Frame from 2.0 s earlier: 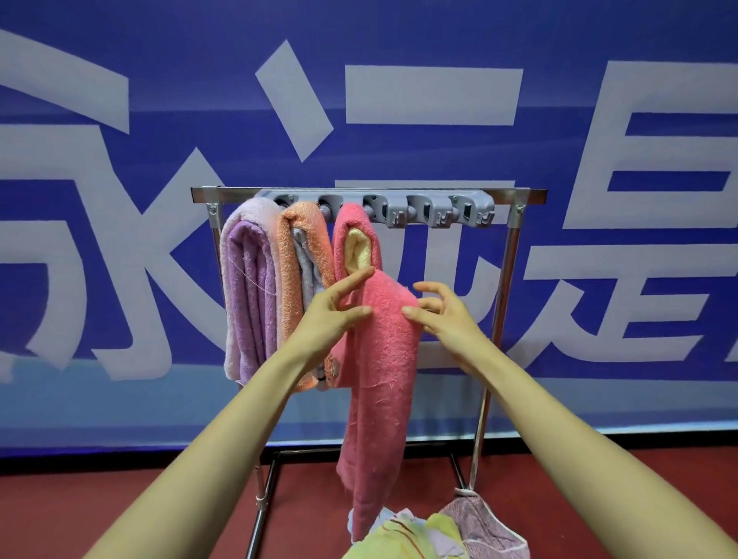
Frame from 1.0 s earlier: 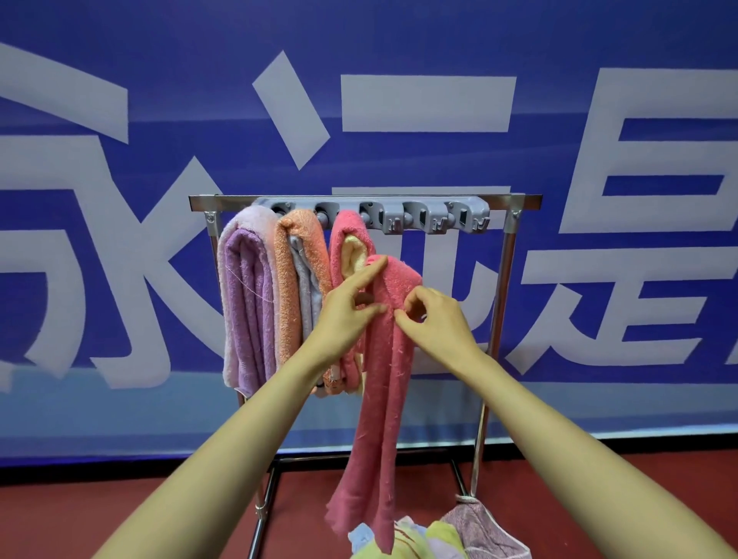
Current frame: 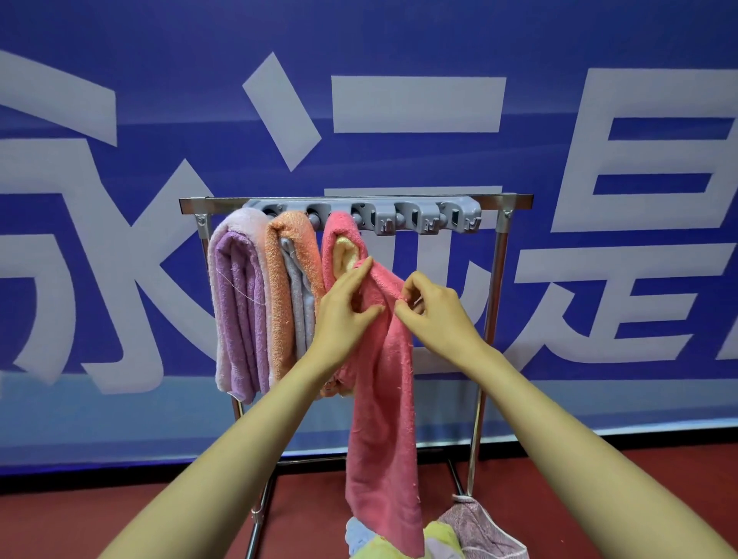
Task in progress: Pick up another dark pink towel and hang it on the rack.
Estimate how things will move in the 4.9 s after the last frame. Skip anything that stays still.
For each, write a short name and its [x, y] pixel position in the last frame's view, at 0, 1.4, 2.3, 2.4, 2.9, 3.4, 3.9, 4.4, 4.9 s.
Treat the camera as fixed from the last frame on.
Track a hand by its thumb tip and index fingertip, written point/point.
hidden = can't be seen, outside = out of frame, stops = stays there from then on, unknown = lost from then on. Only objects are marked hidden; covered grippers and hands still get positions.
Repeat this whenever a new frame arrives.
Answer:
dark pink towel: [382, 392] [390, 398] [409, 391] [408, 392] [381, 379] [390, 389] [370, 390] [377, 377] [381, 380]
left hand: [381, 308]/[369, 258] [363, 309]/[351, 274] [400, 310]/[394, 312] [399, 308]/[399, 315] [386, 302]/[375, 267] [374, 310]/[364, 287] [368, 306]/[365, 284] [379, 295]/[378, 279] [365, 309]/[364, 271]
right hand: [399, 302]/[405, 301] [389, 317]/[398, 312] [414, 279]/[415, 264] [417, 279]/[419, 258] [413, 284]/[418, 272] [394, 304]/[394, 287] [382, 312]/[397, 316] [397, 300]/[421, 303] [392, 306]/[397, 289]

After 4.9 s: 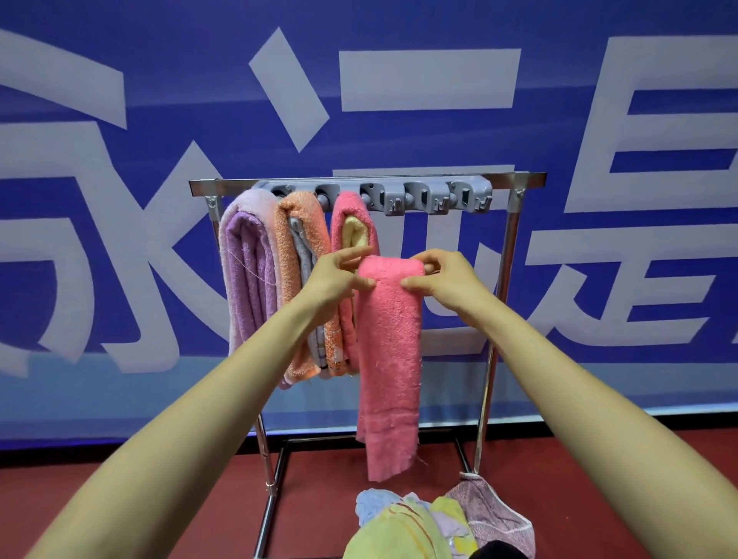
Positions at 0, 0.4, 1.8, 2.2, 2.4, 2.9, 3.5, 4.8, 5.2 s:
dark pink towel: [390, 357] [388, 352] [342, 275] [340, 279] [338, 278] [338, 278] [353, 236] [346, 270] [347, 263]
left hand: [374, 288]/[373, 251] [380, 269]/[388, 243] [336, 183]/[345, 181] [339, 189]/[342, 186] [338, 189]/[333, 184] [324, 202]/[321, 181] [384, 228]/[336, 204] [322, 240]/[320, 200] [341, 267]/[327, 232]
right hand: [401, 285]/[406, 269] [410, 241]/[409, 265] [360, 185]/[360, 187] [365, 198]/[365, 196] [368, 183]/[366, 181] [359, 212]/[355, 176] [379, 207]/[374, 165] [368, 228]/[365, 165] [362, 221]/[382, 183]

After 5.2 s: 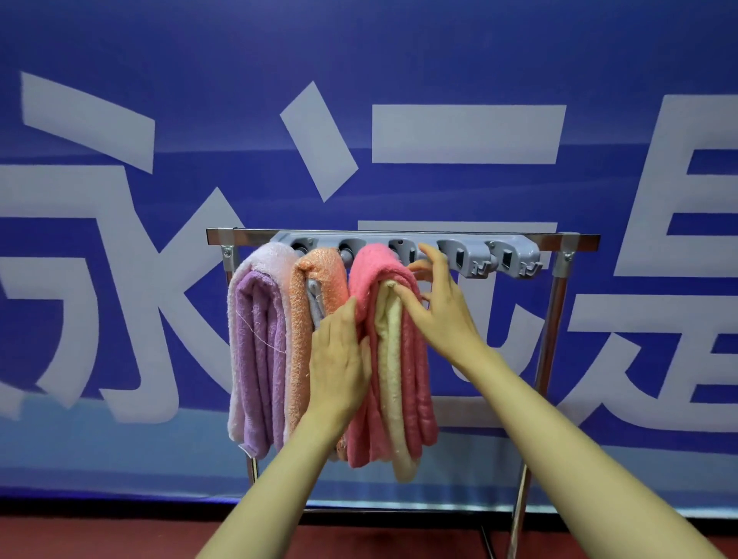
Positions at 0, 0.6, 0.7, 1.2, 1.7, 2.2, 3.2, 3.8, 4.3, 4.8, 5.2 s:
dark pink towel: [371, 334] [363, 328] [367, 330] [374, 331] [362, 337] [364, 332] [362, 331] [362, 319] [363, 333] [363, 315] [362, 320]
left hand: [363, 337]/[350, 297] [393, 383]/[366, 339] [401, 385]/[375, 342] [385, 412]/[380, 376] [339, 437]/[345, 396] [359, 452]/[375, 410] [347, 459]/[354, 419] [375, 410]/[371, 384] [366, 423]/[367, 404] [376, 358]/[360, 344] [373, 365]/[366, 370]
right hand: [391, 287]/[415, 244] [387, 334]/[427, 292] [399, 333]/[434, 289] [409, 332]/[434, 288] [374, 392]/[429, 351] [379, 375]/[433, 347] [415, 377]/[454, 335] [432, 373]/[467, 330] [379, 394]/[427, 351] [386, 363]/[432, 317] [378, 368]/[420, 323]

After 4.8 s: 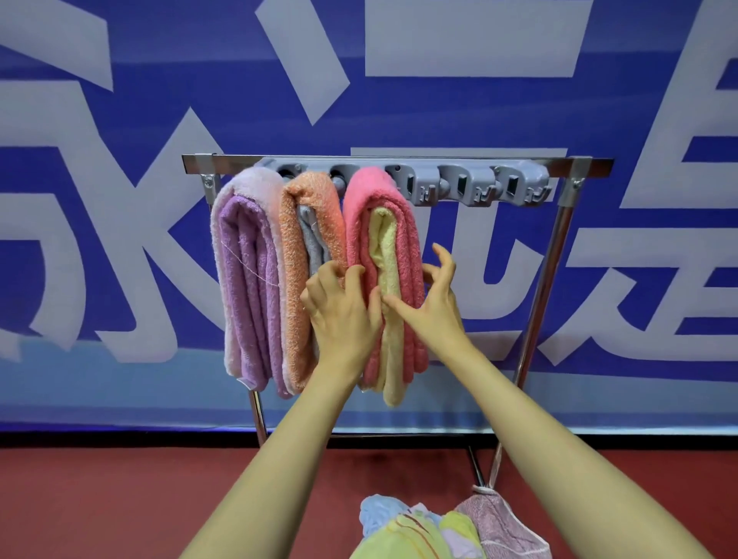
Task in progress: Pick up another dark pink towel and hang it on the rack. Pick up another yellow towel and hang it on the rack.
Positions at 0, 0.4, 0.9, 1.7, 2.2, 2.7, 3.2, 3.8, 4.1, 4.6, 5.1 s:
dark pink towel: [357, 248] [357, 254] [356, 259] [357, 353] stops
yellow towel with red and orange stripes: [401, 541] [401, 541] [401, 541] [401, 541] [420, 536] [417, 536] [395, 531] [387, 458] [384, 447] [387, 456] [387, 442]
left hand: [372, 290]/[356, 276] [369, 297]/[362, 303] [363, 311]/[354, 307] [355, 556]/[363, 518] outside/[399, 537] outside/[392, 533] [384, 541]/[405, 534] [381, 485]/[377, 489] [357, 467]/[353, 472] [339, 488]/[338, 485] [352, 467]/[353, 473]
right hand: [382, 294]/[431, 247] [374, 300]/[418, 254] [375, 318]/[415, 275] [449, 526]/[452, 498] outside/[450, 539] [435, 540]/[436, 540] [399, 531]/[399, 530] [412, 511]/[413, 503] [427, 506]/[436, 497] [448, 468]/[444, 470] [432, 473]/[424, 475]

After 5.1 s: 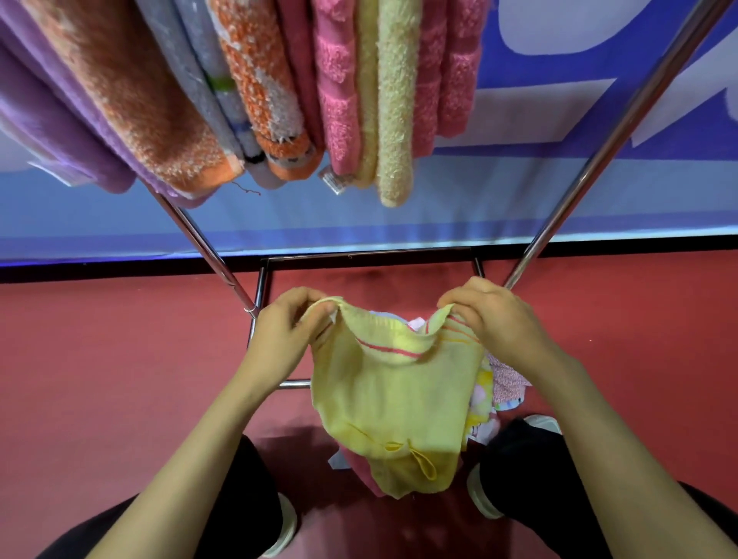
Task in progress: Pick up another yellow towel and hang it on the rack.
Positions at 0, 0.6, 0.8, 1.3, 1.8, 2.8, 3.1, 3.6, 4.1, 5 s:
yellow towel with red and orange stripes: [398, 398] [389, 406] [390, 408] [387, 404] [380, 413] [363, 399] [368, 398] [354, 393] [348, 404] hidden
left hand: [329, 304]/[331, 312] [369, 317]/[369, 320] [365, 334]/[369, 315] [328, 306]/[327, 305] [372, 325]/[375, 319] [359, 322]/[364, 314] [361, 320]/[365, 313] [340, 306]/[344, 297] [315, 298]/[321, 294] unknown
right hand: [450, 303]/[436, 306] [411, 327]/[411, 316] [432, 320]/[417, 315] [454, 297]/[448, 296] [398, 339]/[387, 322] [410, 344]/[386, 304] [404, 338]/[391, 333] [390, 343]/[386, 339] [440, 304]/[454, 294] outside

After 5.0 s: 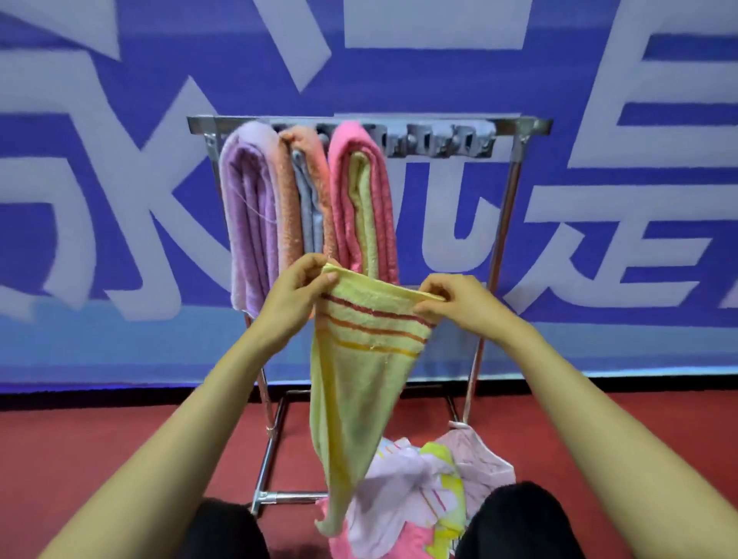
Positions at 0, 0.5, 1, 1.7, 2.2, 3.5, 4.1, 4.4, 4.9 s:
yellow towel with red and orange stripes: [361, 380] [374, 359] [375, 321] [363, 301] [381, 305] [381, 299] [400, 287] [384, 282] [374, 283]
left hand: [335, 274]/[341, 272] [316, 228]/[300, 223] [314, 214]/[334, 209] [341, 198]/[355, 191] [362, 189]/[350, 183] [393, 275]/[376, 250] [393, 292]/[377, 278] [385, 176]/[381, 172] [367, 212]/[363, 179]
right hand: [413, 309]/[419, 306] [420, 218]/[417, 225] [425, 201]/[413, 197] [370, 177]/[368, 179] [367, 178]/[373, 176] [390, 145]/[378, 146] [422, 124]/[415, 127] [424, 204]/[427, 197] [411, 191]/[399, 215]

